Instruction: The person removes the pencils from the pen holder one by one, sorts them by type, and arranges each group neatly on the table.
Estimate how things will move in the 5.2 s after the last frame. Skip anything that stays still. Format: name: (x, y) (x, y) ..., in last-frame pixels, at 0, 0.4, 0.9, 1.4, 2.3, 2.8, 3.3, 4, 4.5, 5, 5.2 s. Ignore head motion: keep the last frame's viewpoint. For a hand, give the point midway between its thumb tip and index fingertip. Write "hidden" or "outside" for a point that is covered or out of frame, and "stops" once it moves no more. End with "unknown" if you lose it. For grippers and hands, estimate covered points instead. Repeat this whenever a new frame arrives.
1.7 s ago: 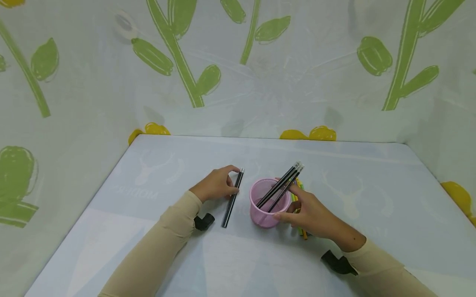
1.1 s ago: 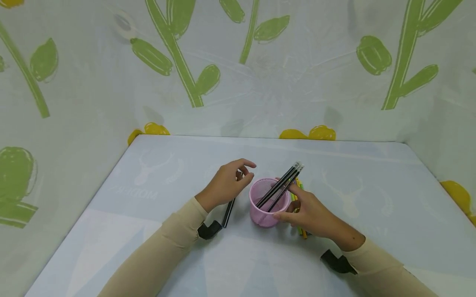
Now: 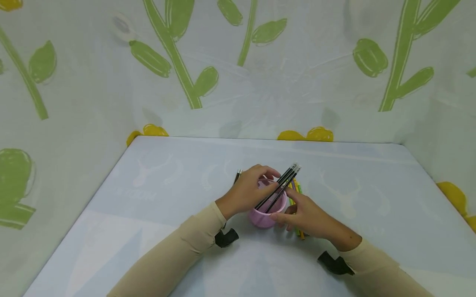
black striped pencil: (275, 186) (275, 186) (274, 184) (268, 173) (237, 158) (232, 168) (229, 179) (227, 192) (227, 195) stops
left hand: (277, 182) (278, 183) (277, 182) (271, 170) (238, 144) (234, 150) (233, 164) (231, 177) (232, 180) stops

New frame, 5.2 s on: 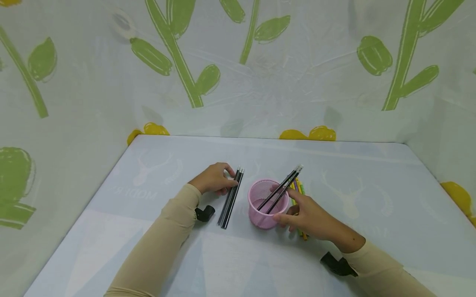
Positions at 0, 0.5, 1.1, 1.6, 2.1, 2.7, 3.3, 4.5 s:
black striped pencil: (278, 187) (278, 187) (278, 187) (278, 187) (278, 188) (278, 188) (276, 185) (264, 170)
left hand: (234, 181) (236, 176) (256, 170) (271, 180) (276, 186) (277, 190) (276, 186) (265, 167)

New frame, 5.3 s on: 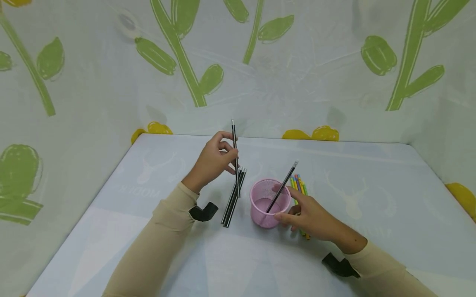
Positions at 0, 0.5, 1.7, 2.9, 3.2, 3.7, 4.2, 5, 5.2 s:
black striped pencil: (237, 158) (232, 174) (228, 194) stops
left hand: (236, 144) (235, 162) (234, 180) (247, 168) (258, 169) (274, 179) (279, 188) (278, 194) (277, 195)

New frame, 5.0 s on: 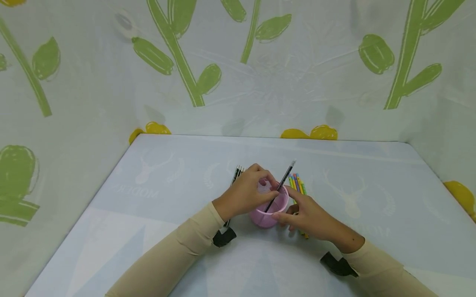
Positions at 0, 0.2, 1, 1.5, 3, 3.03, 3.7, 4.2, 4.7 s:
black striped pencil: (280, 186) (280, 186) (279, 188) (279, 188) (222, 176) (222, 177) (223, 191) stops
left hand: (276, 194) (275, 195) (275, 195) (274, 196) (223, 171) (222, 173) (226, 184) stops

